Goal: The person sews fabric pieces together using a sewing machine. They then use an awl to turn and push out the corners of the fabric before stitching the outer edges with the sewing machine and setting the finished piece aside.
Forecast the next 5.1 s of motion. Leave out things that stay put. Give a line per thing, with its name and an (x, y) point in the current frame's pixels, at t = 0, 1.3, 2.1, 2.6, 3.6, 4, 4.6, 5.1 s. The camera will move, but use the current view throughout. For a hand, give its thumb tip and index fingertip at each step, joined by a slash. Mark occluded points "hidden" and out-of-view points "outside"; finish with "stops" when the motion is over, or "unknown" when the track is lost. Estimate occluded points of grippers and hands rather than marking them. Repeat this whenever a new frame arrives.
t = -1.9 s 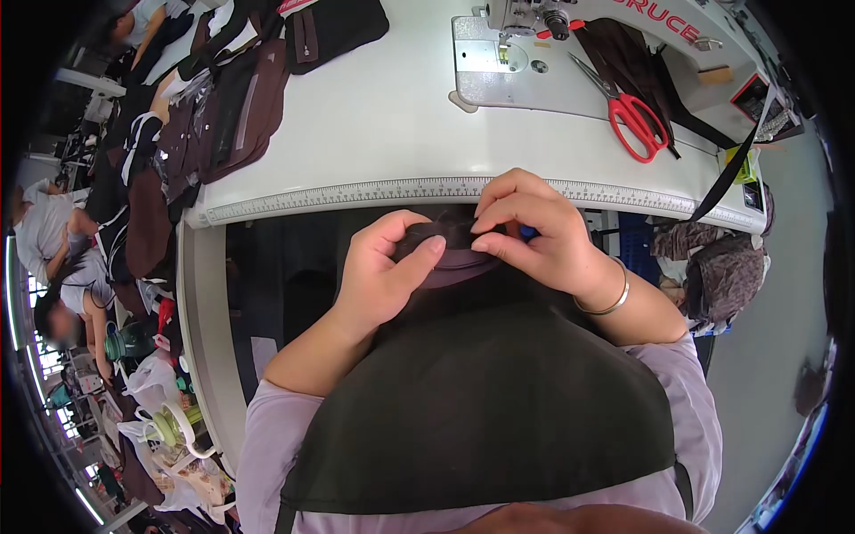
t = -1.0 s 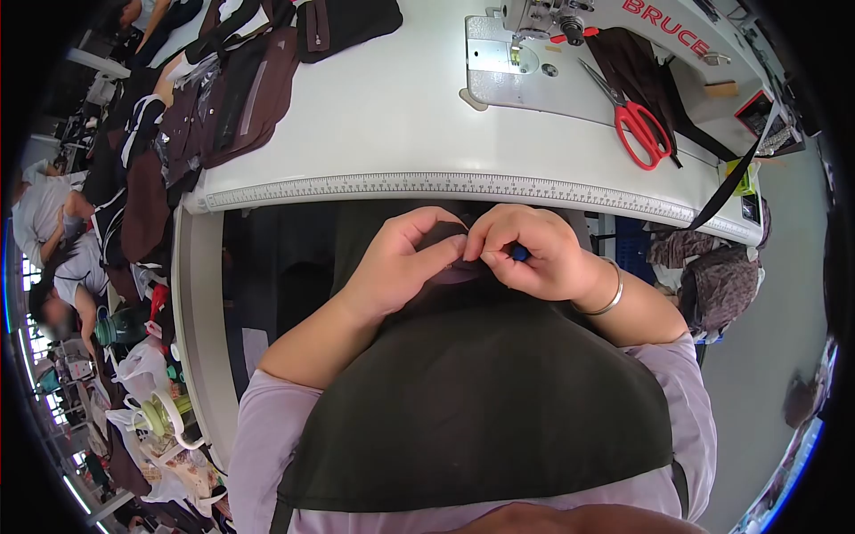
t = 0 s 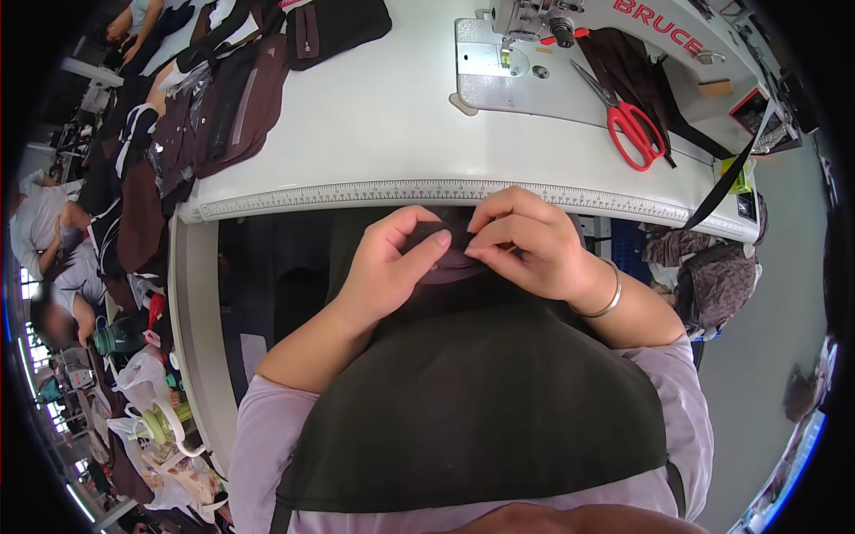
black and brown zippered fabric panel: (456, 248) (448, 211) (456, 255) (468, 243) (481, 251) (478, 253) (483, 287) (492, 300)
blue-handled awl: (518, 250) hidden (480, 285) (536, 227) (541, 228) (536, 235) (518, 252) (537, 253)
left hand: (444, 235)/(444, 235) (437, 184)/(443, 181) (460, 258)/(445, 246) (470, 260)/(454, 234) (460, 253)/(448, 247) (460, 255)/(450, 253) (469, 282)/(456, 280) (476, 298)/(459, 308)
right hand: (476, 244)/(477, 239) (483, 188)/(472, 183) (495, 249)/(488, 244) (491, 246)/(483, 231) (509, 230)/(508, 234) (492, 243)/(500, 246) (488, 283)/(500, 287) (495, 295)/(516, 300)

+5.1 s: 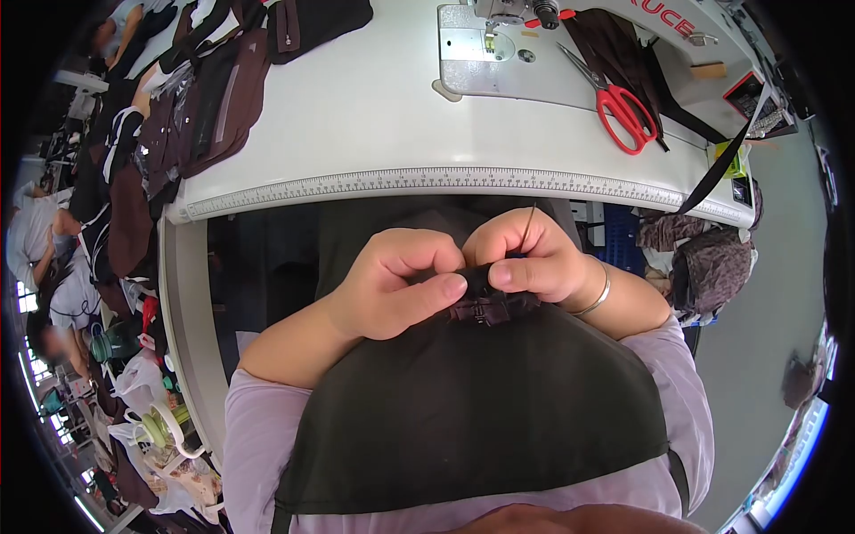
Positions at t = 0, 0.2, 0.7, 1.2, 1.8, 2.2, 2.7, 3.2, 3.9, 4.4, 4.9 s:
black and brown zippered fabric panel: (478, 291) (483, 298) (463, 258) (465, 257) (470, 260) (465, 266) (468, 249) (468, 239) (455, 227) (466, 252) (442, 282)
blue-handled awl: (524, 240) (533, 248) (539, 239) (534, 239) (531, 244) (531, 248) (546, 236) (541, 217) (545, 191) (540, 253) (530, 313)
left hand: (462, 290)/(444, 300) (459, 289)/(442, 300) (437, 256)/(428, 253) (444, 239)/(423, 246) (456, 242)/(449, 242) (444, 230)/(428, 237) (428, 233)/(431, 222) (439, 235)/(438, 225) (425, 213)/(423, 196) (443, 262)/(429, 247) (437, 336)/(416, 331)
right hand: (481, 286)/(503, 290) (494, 283)/(510, 292) (495, 274)/(494, 263) (492, 276)/(504, 260) (484, 277)/(497, 264) (488, 280)/(510, 270) (506, 263)/(513, 259) (489, 231)/(488, 229) (497, 198)/(502, 201) (490, 273)/(513, 267) (498, 336)/(526, 317)

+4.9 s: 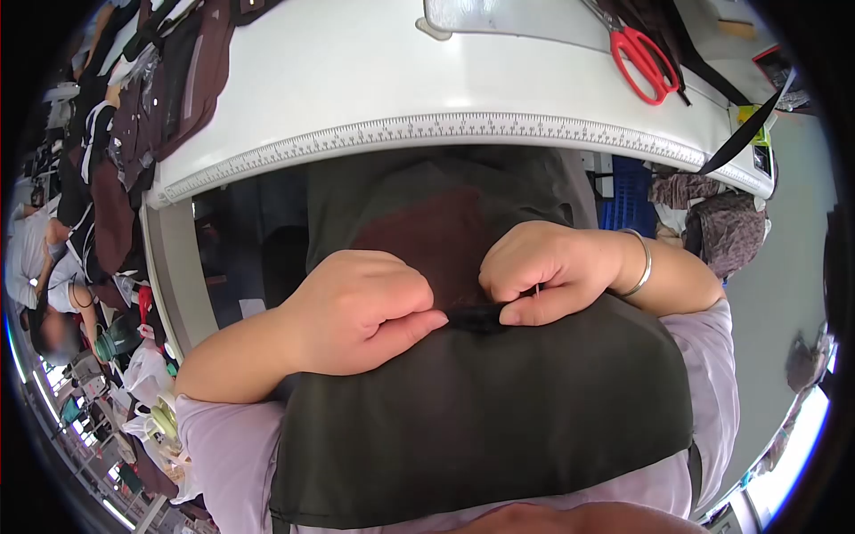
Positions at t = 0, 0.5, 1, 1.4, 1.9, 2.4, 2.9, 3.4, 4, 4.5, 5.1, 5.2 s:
black and brown zippered fabric panel: (434, 254) (422, 111) (445, 62) (436, 62) (434, 66) (402, 63) (376, 10) outside stops
blue-handled awl: (538, 288) (542, 69) (580, 102) (588, 108) (589, 108) (516, 57) (516, 73) (516, 32) (512, 26) stops
left hand: (431, 316)/(405, 314) (392, 96)/(386, 85) (351, 92)/(366, 78) (346, 95)/(365, 85) (344, 101)/(365, 89) (400, 76)/(431, 35) (404, 52)/(442, 31) (432, 13)/outside (431, 6)/outside (430, 6)/outside (436, 6)/outside (437, 7)/outside
right hand: (500, 316)/(534, 293) (492, 88)/(518, 87) (528, 61)/(523, 47) (529, 62)/(533, 53) (532, 67)/(536, 60) (502, 51)/(474, 18) (511, 67)/(487, 39) (519, 37)/(493, 5) (511, 35)/outside stops

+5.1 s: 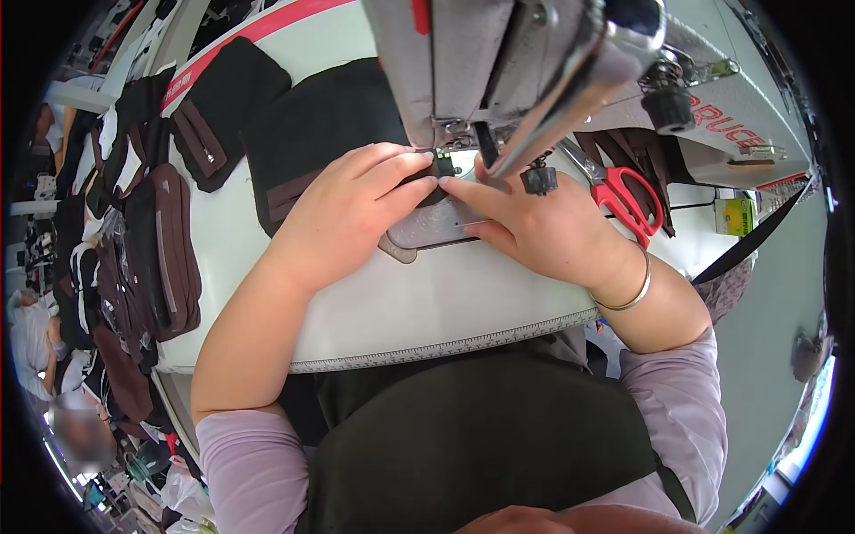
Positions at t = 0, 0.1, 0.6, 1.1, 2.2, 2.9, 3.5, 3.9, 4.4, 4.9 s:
blue-handled awl: (478, 223) (478, 222) (479, 224) (481, 219) (481, 203) (482, 215) (484, 219) (484, 210) (481, 203) (482, 203)
left hand: (393, 207)/(423, 180) (395, 209)/(422, 184) (395, 214)/(422, 187) (391, 212)/(419, 191) (388, 199)/(415, 178) (393, 219)/(422, 200) (391, 219)/(421, 197) (388, 207)/(417, 187) stops
right hand: (479, 226)/(450, 187) (477, 228)/(449, 187) (476, 230)/(451, 191) (481, 221)/(457, 189) (479, 214)/(460, 177) (481, 222)/(455, 182) (477, 222)/(449, 190) (479, 213)/(452, 181) (477, 205)/(454, 174) (477, 207)/(455, 175)

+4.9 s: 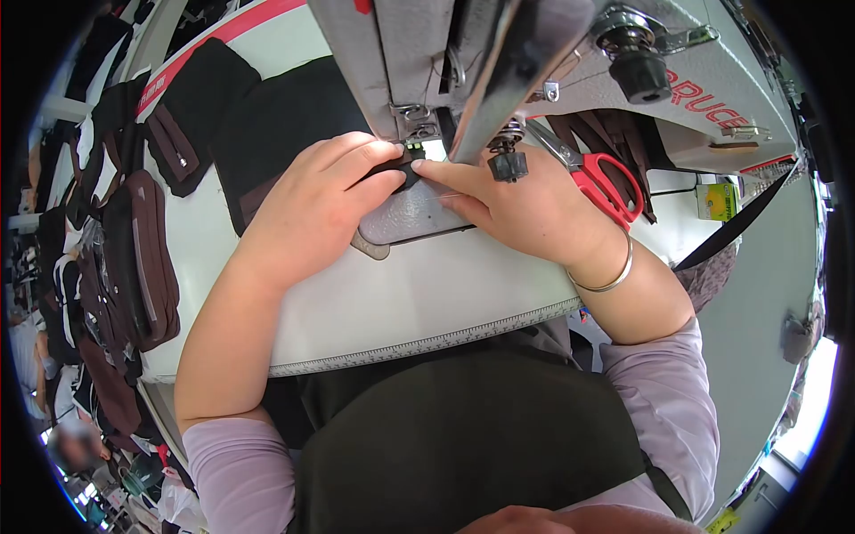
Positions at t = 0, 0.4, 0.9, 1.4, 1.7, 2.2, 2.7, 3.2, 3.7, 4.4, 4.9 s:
black and brown zippered fabric panel: (310, 139) (312, 138) (312, 138) (311, 148) (315, 165) (299, 164) (372, 311) (419, 478) (441, 490) (400, 478) (414, 454)
blue-handled awl: (454, 195) (453, 192) (453, 194) (451, 197) (452, 198) (450, 191) (473, 262) (493, 448) (480, 464) (464, 485) (481, 460)
left hand: (364, 198)/(387, 175) (361, 192)/(387, 173) (364, 191)/(388, 170) (359, 174)/(363, 141) (376, 193)/(386, 153) (351, 190)/(370, 155) (357, 323)/(346, 277) (399, 469)/(377, 468) (401, 464)/(397, 474) (377, 460)/(373, 461) (373, 435)/(366, 432)
right hand: (449, 199)/(426, 168) (445, 199)/(422, 163) (449, 202)/(422, 162) (446, 209)/(424, 163) (443, 210)/(423, 161) (448, 204)/(427, 162) (432, 291)/(410, 257) (451, 478)/(416, 453) (430, 505)/(437, 506) (410, 488)/(389, 481) (432, 461)/(408, 458)

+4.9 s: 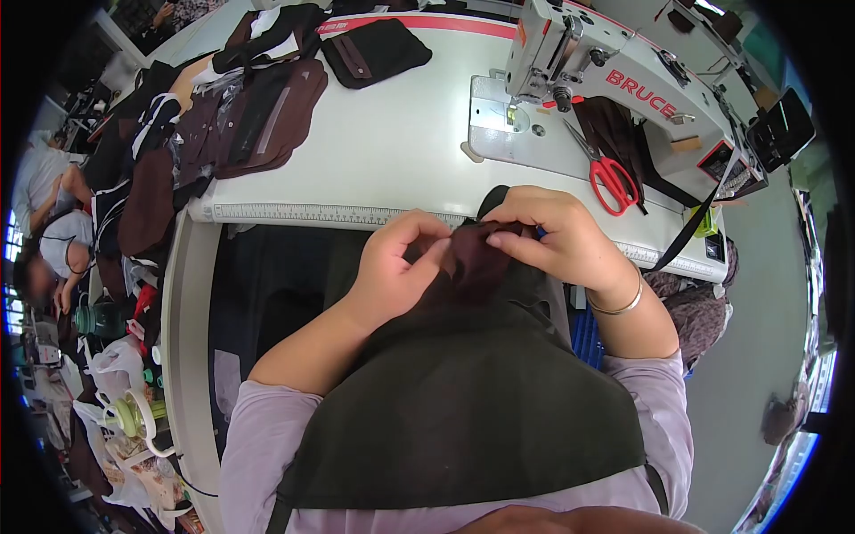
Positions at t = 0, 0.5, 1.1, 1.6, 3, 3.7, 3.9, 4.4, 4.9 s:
black and brown zippered fabric panel: (478, 254) (478, 254) (469, 261) (471, 266) (406, 133) (438, 111) (439, 101) (441, 108) (439, 110)
left hand: (442, 247)/(441, 239) (452, 253)/(457, 244) (468, 260)/(467, 240) (471, 273)/(472, 259) (448, 205)/(464, 168) (475, 160)/(488, 140) (471, 132)/(491, 128) (473, 142)/(493, 140) (471, 142)/(494, 140)
right hand: (500, 240)/(488, 223) (495, 255)/(486, 230) (496, 251)/(484, 233) (493, 262)/(484, 249) (493, 170)/(474, 146) (520, 182)/(507, 147) (523, 177)/(513, 141) (524, 187)/(512, 143) (526, 191)/(512, 144)

